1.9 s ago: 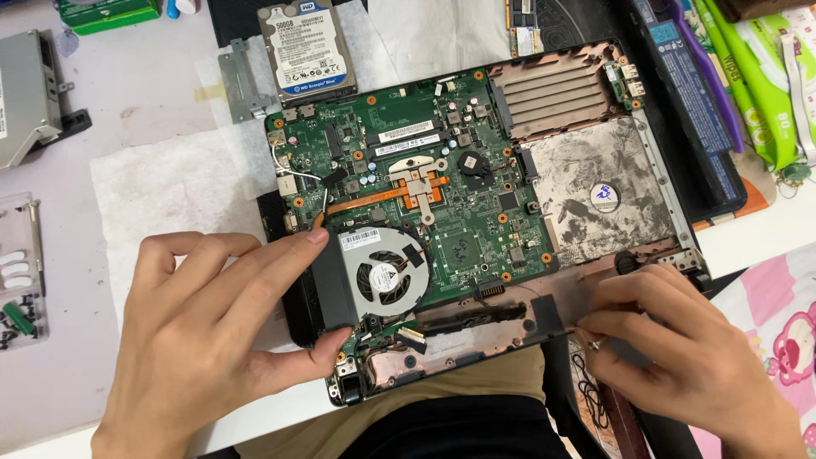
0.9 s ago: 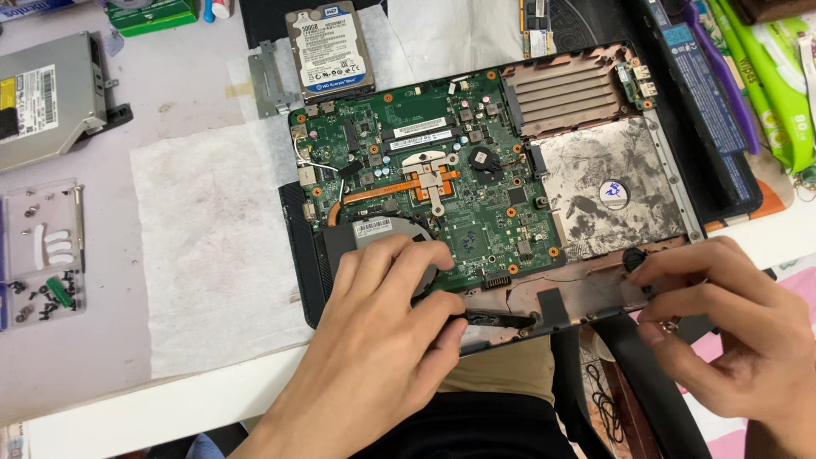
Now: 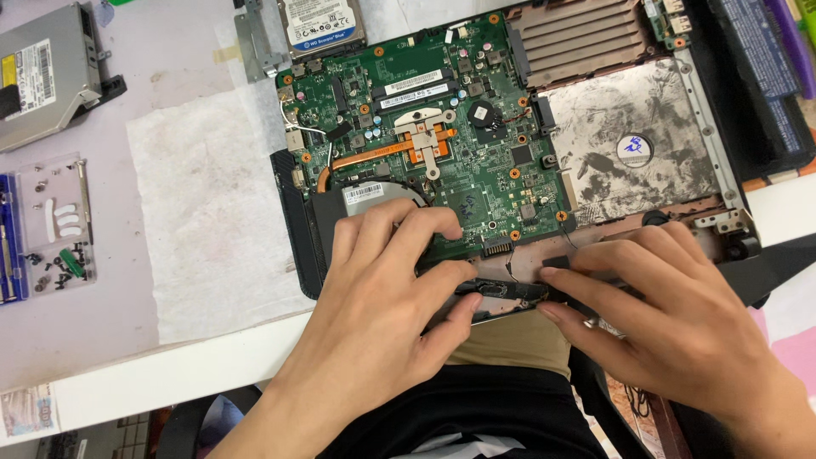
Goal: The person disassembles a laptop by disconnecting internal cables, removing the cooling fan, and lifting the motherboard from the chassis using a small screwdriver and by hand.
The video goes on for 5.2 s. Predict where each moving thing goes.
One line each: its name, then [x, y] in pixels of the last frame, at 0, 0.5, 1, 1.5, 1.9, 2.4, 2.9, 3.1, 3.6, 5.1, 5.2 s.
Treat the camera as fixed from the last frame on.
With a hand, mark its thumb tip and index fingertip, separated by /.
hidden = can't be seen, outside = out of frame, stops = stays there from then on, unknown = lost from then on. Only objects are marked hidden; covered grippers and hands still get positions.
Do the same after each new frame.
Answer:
small silver screwdriver: [593, 321] [618, 303] [618, 312] [621, 334] [620, 334] [619, 325] [614, 332] [619, 330] [636, 329] outside [761, 276]
long black laptop speaker: [500, 289] [512, 284] [518, 293] [495, 291] [497, 288] [506, 289] [490, 291] [493, 292] [483, 280] [521, 314] [521, 314]
left hand: [475, 298]/[462, 280] [488, 290]/[486, 264] [478, 318]/[501, 297] [488, 320]/[502, 327] [490, 324]/[511, 327] [487, 312]/[477, 259] [491, 310]/[476, 238] [491, 298]/[475, 283] [480, 291]/[470, 259] [403, 322]/[401, 330] [365, 314]/[342, 332]
right hand: [547, 307]/[548, 274] [565, 297]/[579, 296] [568, 305]/[578, 310] [556, 314]/[565, 306] [553, 312]/[564, 304] [557, 313]/[563, 307] [552, 317]/[563, 306] [552, 320]/[555, 309] [546, 336]/[547, 281] [773, 220]/[771, 213] [700, 250]/[700, 228]

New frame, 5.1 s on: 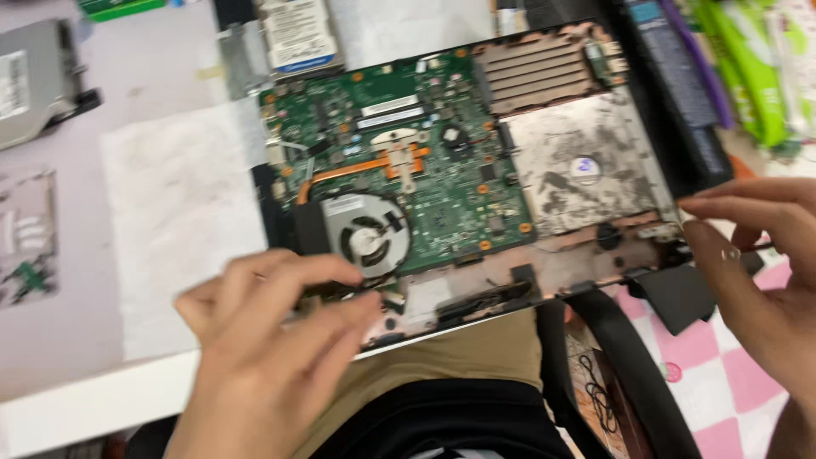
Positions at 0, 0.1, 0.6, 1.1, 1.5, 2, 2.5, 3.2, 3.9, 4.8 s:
small silver screwdriver: [739, 252] [686, 266] [530, 296] [567, 291] [573, 301] [559, 300] [582, 287] [672, 291] [603, 222] [596, 248]
long black laptop speaker: [485, 301] [485, 301] [479, 299] [514, 292] [517, 300] [506, 274] [505, 286] stops
left hand: [375, 313]/[372, 319] [338, 306]/[315, 322] [257, 292]/[257, 286] [289, 314]/[287, 297] [376, 354]/[374, 336] [415, 356]/[409, 346] [418, 352]/[421, 344] [474, 343]/[473, 327] [377, 302]/[362, 297] [459, 258]/[453, 239]
right hand: [693, 218]/[691, 212] [638, 246]/[635, 225] [513, 301]/[502, 275] [545, 296]/[541, 271] [537, 311]/[553, 291] [524, 283]/[532, 261] [536, 307]/[531, 290] [644, 263]/[636, 249] [616, 220]/[585, 226] [601, 256]/[573, 242]

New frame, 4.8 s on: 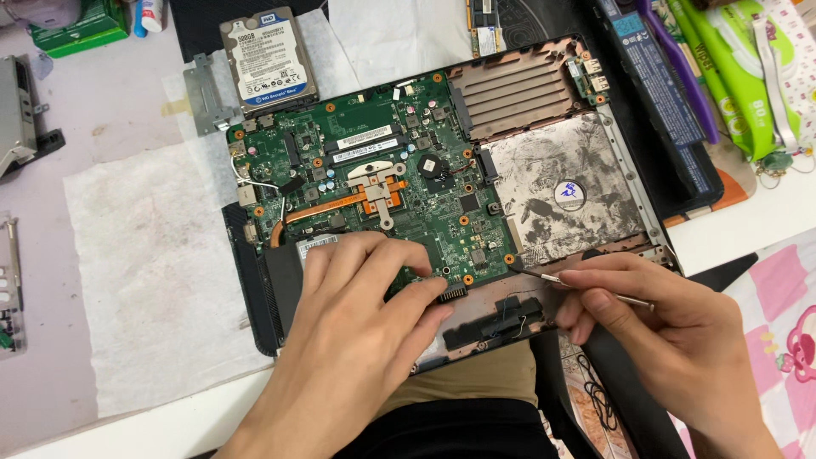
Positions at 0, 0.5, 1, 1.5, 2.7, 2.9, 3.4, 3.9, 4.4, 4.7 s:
small silver screwdriver: [587, 288] [575, 283] [590, 284] [615, 247] [507, 81] [489, 73] [367, 79] [371, 84] stops
left hand: [444, 309]/[437, 288] [449, 301]/[438, 290] [441, 304]/[435, 289] [443, 307]/[435, 289] [432, 264]/[431, 294] [414, 281]/[423, 269] [343, 171]/[312, 86] [346, 145]/[327, 93] stops
right hand: [591, 297]/[562, 281] [579, 290]/[546, 267] [596, 291]/[565, 269] [632, 245]/[604, 228] [496, 95]/[489, 102] [474, 93]/[476, 98] [370, 84]/[362, 84] [376, 90]/[387, 86] [404, 86]/[401, 96] [393, 87]/[387, 90]

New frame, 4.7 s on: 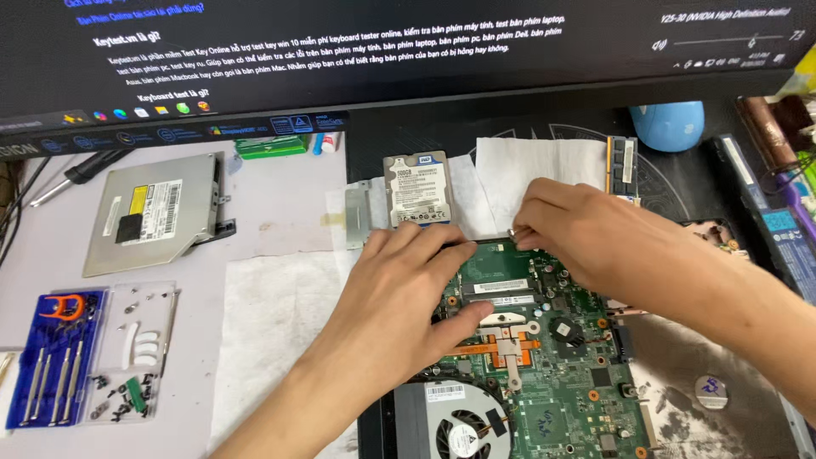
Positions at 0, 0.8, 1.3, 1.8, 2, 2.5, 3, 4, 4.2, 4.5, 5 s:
small silver screwdriver: [513, 233] [529, 229] [512, 239] [522, 229] [517, 232] [506, 231] [624, 219] [620, 267] [623, 261] [640, 264] [635, 236]
left hand: [489, 307]/[473, 245] [489, 307]/[475, 281] [488, 304]/[475, 279] [493, 309]/[472, 273] [492, 304]/[469, 274] [492, 307]/[469, 277] [490, 307]/[471, 271] [409, 301]/[415, 239] [407, 298]/[415, 241] [402, 292]/[412, 241] [393, 282]/[393, 243]
right hand: [529, 241]/[521, 241] [537, 243]/[550, 255] [560, 248]/[563, 263] [539, 243]/[549, 240] [577, 248]/[549, 252] [591, 245]/[556, 250] [621, 230]/[661, 246] [589, 286]/[646, 311] [590, 287]/[627, 305] [592, 286]/[618, 311] [590, 266]/[613, 287]

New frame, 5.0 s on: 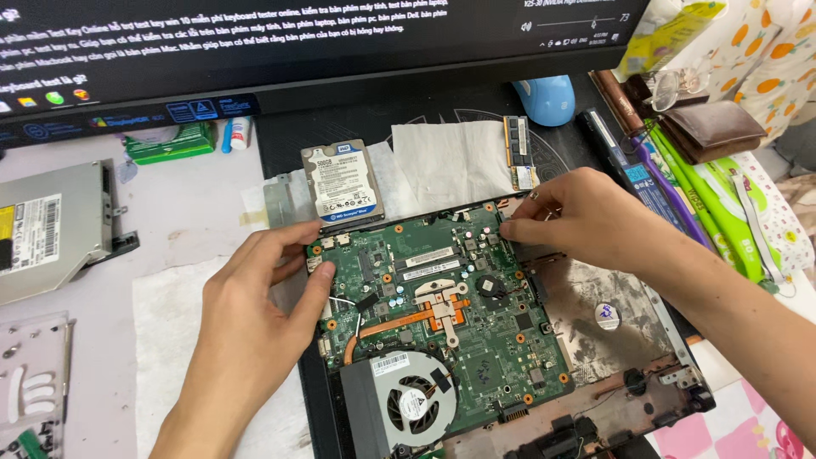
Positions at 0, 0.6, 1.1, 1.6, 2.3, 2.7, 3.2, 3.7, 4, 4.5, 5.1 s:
small silver screwdriver: [534, 199] [538, 198] [544, 196] [545, 195] [545, 195] [558, 191] [559, 200] [567, 200] [569, 200] [574, 203] [572, 207]
left hand: [326, 268]/[322, 230] [328, 269]/[324, 227] [327, 268]/[326, 220] [319, 259]/[311, 207] [331, 271]/[323, 220] [315, 252]/[317, 229] [289, 242]/[294, 223] [299, 257]/[295, 233] [296, 255]/[286, 224] [292, 254]/[280, 224] [290, 250]/[275, 219]
right hand: [503, 230]/[524, 246] [505, 228]/[530, 253] [498, 232]/[516, 246] [504, 230]/[514, 246] [502, 227]/[511, 240] [508, 228]/[516, 237] [513, 238]/[515, 244] stops

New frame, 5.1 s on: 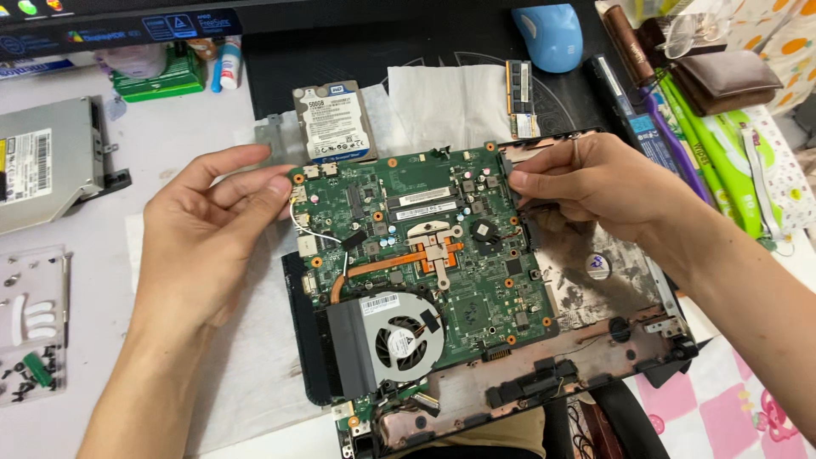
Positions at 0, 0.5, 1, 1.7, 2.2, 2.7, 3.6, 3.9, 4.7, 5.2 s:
small silver screwdriver: [575, 153] [580, 154] [578, 154] [573, 283] hidden hidden hidden [432, 449] [509, 374] [485, 330]
thin black cable: [444, 325] [444, 325] [444, 325] [444, 325] [444, 325] [442, 317] [402, 384] [400, 420] [435, 375] [440, 369]
left hand: [284, 186]/[268, 155] [289, 190]/[291, 170] [293, 190]/[297, 185] [292, 191]/[305, 192] [300, 191]/[311, 194] [301, 192]/[307, 198] [299, 190]/[308, 197] [298, 191]/[307, 197] [301, 192]/[309, 196] [303, 191]/[313, 195]
right hand: [515, 182]/[516, 187] [514, 181]/[518, 186] [514, 180]/[516, 188] [516, 299]/[515, 283] [404, 430]/[368, 417] [375, 428]/[384, 405] [423, 441]/[404, 405] [428, 417]/[416, 405] [453, 339]/[461, 331] [465, 321]/[465, 325]

